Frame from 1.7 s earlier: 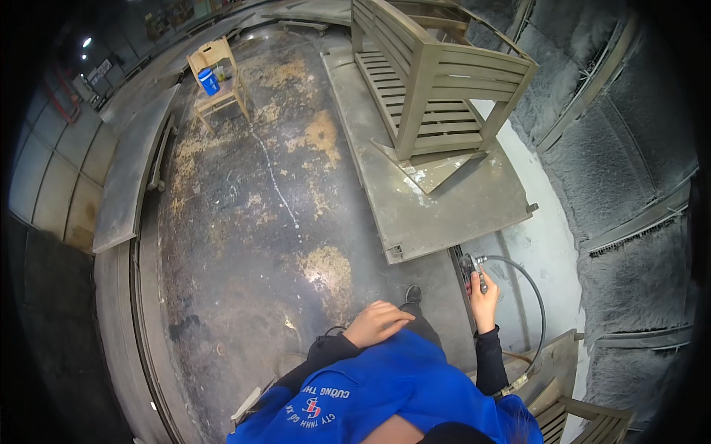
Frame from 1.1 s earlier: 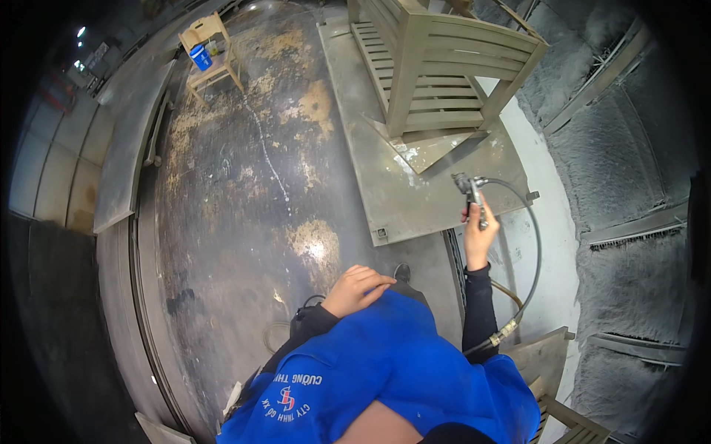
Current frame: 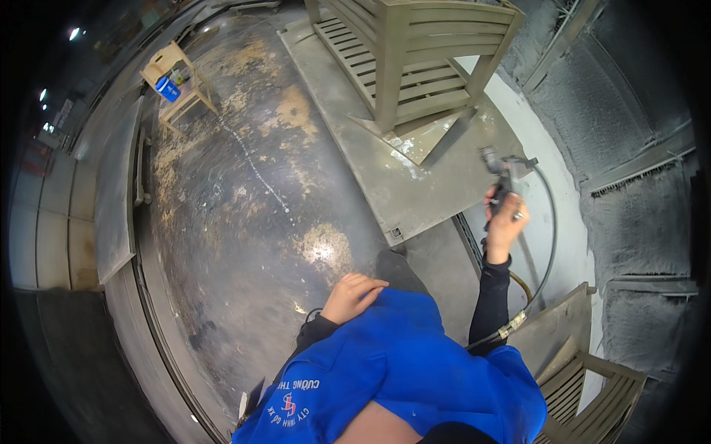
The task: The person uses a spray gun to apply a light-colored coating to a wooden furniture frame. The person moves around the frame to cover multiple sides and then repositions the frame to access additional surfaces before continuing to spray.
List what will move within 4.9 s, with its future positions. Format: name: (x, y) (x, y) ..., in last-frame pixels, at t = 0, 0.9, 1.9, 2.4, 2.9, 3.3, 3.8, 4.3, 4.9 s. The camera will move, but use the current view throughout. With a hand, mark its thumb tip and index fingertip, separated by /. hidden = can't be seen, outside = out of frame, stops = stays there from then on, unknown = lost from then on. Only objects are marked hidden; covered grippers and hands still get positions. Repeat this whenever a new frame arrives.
metal spray gun: (500, 180) (473, 137) (340, 186) (538, 301) (533, 265) (494, 198) (522, 262) (517, 225) (524, 152)
black and brown spray hoses: (514, 323) (469, 248) (207, 208) (353, 297) (392, 245) (400, 302) (425, 352) (475, 327) (487, 242)
left hand: (379, 290)/(385, 284) (327, 147)/(332, 144) (304, 143)/(311, 152) (343, 235)/(355, 249) (377, 99)/(388, 90) (361, 163)/(368, 167) (395, 237)/(395, 239) (417, 255)/(413, 254) (406, 214)/(401, 219)
right hand: (513, 190)/(498, 182) (469, 132)/(475, 137) (334, 174)/(346, 196) (549, 321)/(542, 298) (545, 257)/(538, 264) (495, 189)/(496, 203) (524, 260)/(527, 265) (529, 230)/(509, 226) (543, 157)/(523, 151)

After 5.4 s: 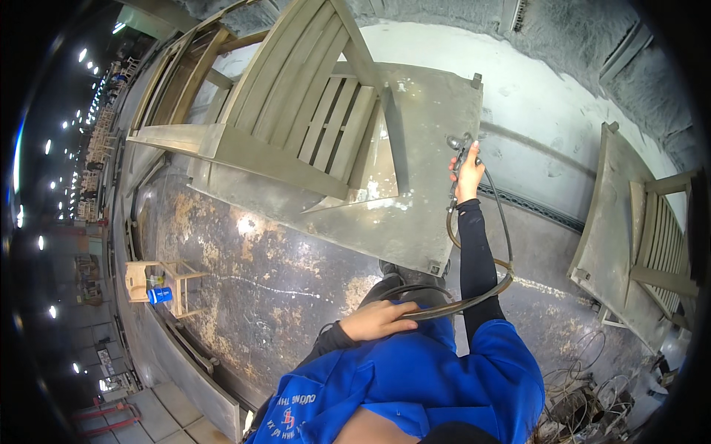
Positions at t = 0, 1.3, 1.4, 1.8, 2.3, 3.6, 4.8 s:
metal spray gun: (461, 154) (526, 132) (513, 174) (519, 105) (489, 131) (425, 202) (348, 337)
black and brown spray hoses: (502, 284) (560, 307) (564, 306) (566, 294) (562, 295) (525, 298) (339, 428)
left hand: (416, 325)/(418, 312) (446, 331)/(446, 322) (448, 331)/(448, 322) (452, 326)/(452, 317) (442, 324)/(440, 316) (409, 333)/(413, 325) (296, 401)/(305, 396)
right hand: (475, 142)/(459, 149) (561, 130)/(516, 113) (554, 171)/(500, 148) (541, 101)/(508, 100) (509, 126)/(484, 141) (430, 200)/(425, 213) (380, 370)/(341, 327)

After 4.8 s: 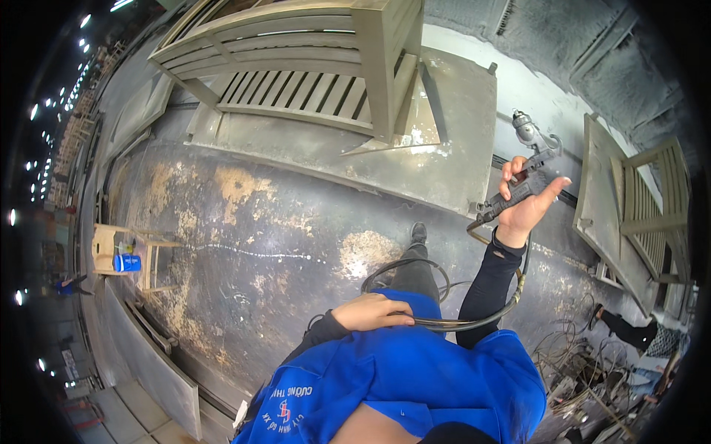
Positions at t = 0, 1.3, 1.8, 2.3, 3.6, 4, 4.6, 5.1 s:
metal spray gun: (530, 166) (446, 205) (367, 230) (342, 212) (229, 163) (180, 180) (192, 148) (221, 138)
black and brown spray hoses: (511, 304) (438, 375) (370, 384) (333, 349) (196, 263) (165, 250) (200, 229) (225, 221)
left hand: (411, 322)/(409, 319) (344, 327)/(351, 319) (270, 349)/(281, 341) (243, 313)/(253, 311) (166, 239)/(178, 241) (188, 212)/(197, 206) (197, 207)/(210, 205) (198, 208)/(206, 214)
right hand: (567, 179)/(520, 161) (447, 230)/(454, 198) (355, 227)/(375, 223) (333, 210)/(349, 201) (219, 164)/(232, 156) (177, 174)/(191, 165) (188, 144)/(199, 146) (214, 136)/(230, 136)

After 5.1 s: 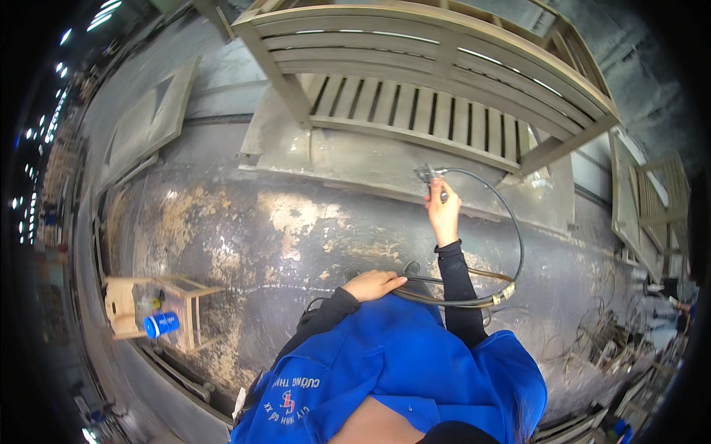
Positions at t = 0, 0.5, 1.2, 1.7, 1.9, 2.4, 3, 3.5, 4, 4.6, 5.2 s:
metal spray gun: (431, 181) (532, 226) (426, 202) (563, 279) (510, 238) (423, 197) (527, 223) (393, 162) (578, 241) (393, 147) (596, 237)
black and brown spray hoses: (501, 295) (499, 350) (502, 328) (480, 413) (483, 393) (494, 336) (485, 384) (488, 315) (485, 387) (476, 309) (483, 382)
left hand: (403, 280)/(397, 282) (421, 286)/(409, 285) (399, 325)/(388, 320) (397, 335)/(395, 332) (393, 331)/(389, 329) (385, 319)/(382, 319) (386, 318)/(384, 318) (376, 308)/(375, 308) (386, 315)/(383, 314) (369, 306)/(369, 306) (381, 314)/(379, 315)
right hand: (433, 179)/(436, 177) (531, 216)/(539, 220) (452, 226)/(437, 189) (564, 290)/(550, 278) (520, 252)/(503, 241) (440, 223)/(435, 185) (532, 232)/(534, 214) (410, 185)/(408, 149) (575, 239)/(583, 230) (411, 170)/(408, 132) (600, 243)/(598, 229)

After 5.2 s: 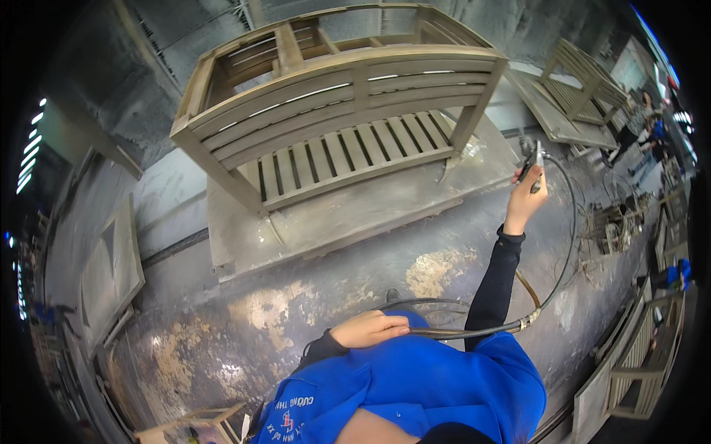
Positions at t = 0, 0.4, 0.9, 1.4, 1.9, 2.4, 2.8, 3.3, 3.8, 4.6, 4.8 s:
metal spray gun: (531, 161) (343, 178) (306, 229) (258, 176) (284, 250) (256, 255) (229, 252) (125, 262) (182, 262) (142, 227) (101, 224)
black and brown spray hoses: (524, 321) (472, 276) (424, 256) (423, 274) (399, 312) (317, 311) (255, 304) (122, 358) (173, 345) (105, 280) (84, 253)
left hand: (408, 331)/(405, 334) (381, 340)/(384, 340) (367, 339)/(369, 343) (355, 351)/(360, 348) (314, 375)/(320, 371) (230, 346)/(234, 345) (180, 318)/(186, 320) (146, 325)/(157, 325) (129, 298)/(139, 299) (131, 232)/(140, 234) (127, 226)/(137, 228)
right hand: (536, 162)/(529, 154) (374, 185)/(345, 157) (299, 230)/(305, 223) (262, 200)/(259, 163) (276, 253)/(286, 240) (245, 256)/(262, 248) (225, 257)/(233, 246) (133, 262)/(120, 249) (179, 265)/(185, 254) (143, 231)/(143, 218) (108, 226)/(100, 217)

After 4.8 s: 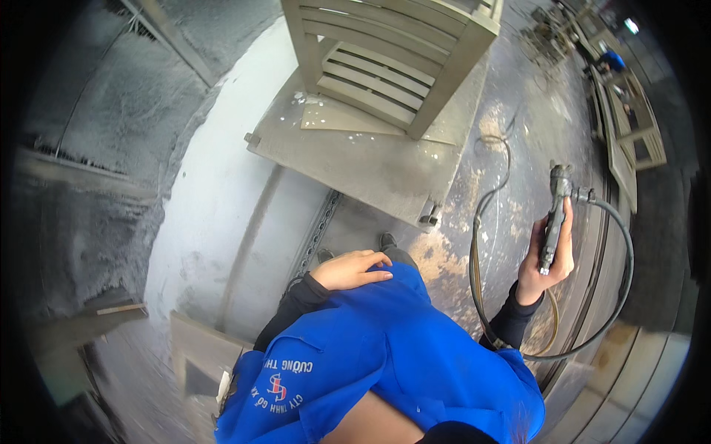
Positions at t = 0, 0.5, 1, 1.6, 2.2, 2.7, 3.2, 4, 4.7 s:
metal spray gun: (557, 211) (421, 278) (358, 246) (300, 129) (321, 138) (350, 76) (368, 168) (331, 148) (330, 149)
black and brown spray hoses: (511, 352) (385, 411) (369, 388) (391, 246) (398, 199) (407, 231) (406, 266) (375, 268) (362, 288)
left hand: (387, 276)/(386, 266) (338, 299)/(352, 275) (342, 303)/(354, 287) (272, 292)/(270, 278) (290, 277)/(285, 265) (297, 255)/(293, 240) (290, 273)/(292, 261) (287, 278)/(291, 263) (291, 273)/(296, 257)
right hand: (535, 218)/(562, 196) (405, 287)/(431, 270) (352, 257)/(361, 229) (299, 138)/(293, 112) (317, 142)/(320, 127) (343, 92)/(343, 56) (361, 170)/(370, 154) (325, 156)/(333, 133) (325, 158)/(337, 129)

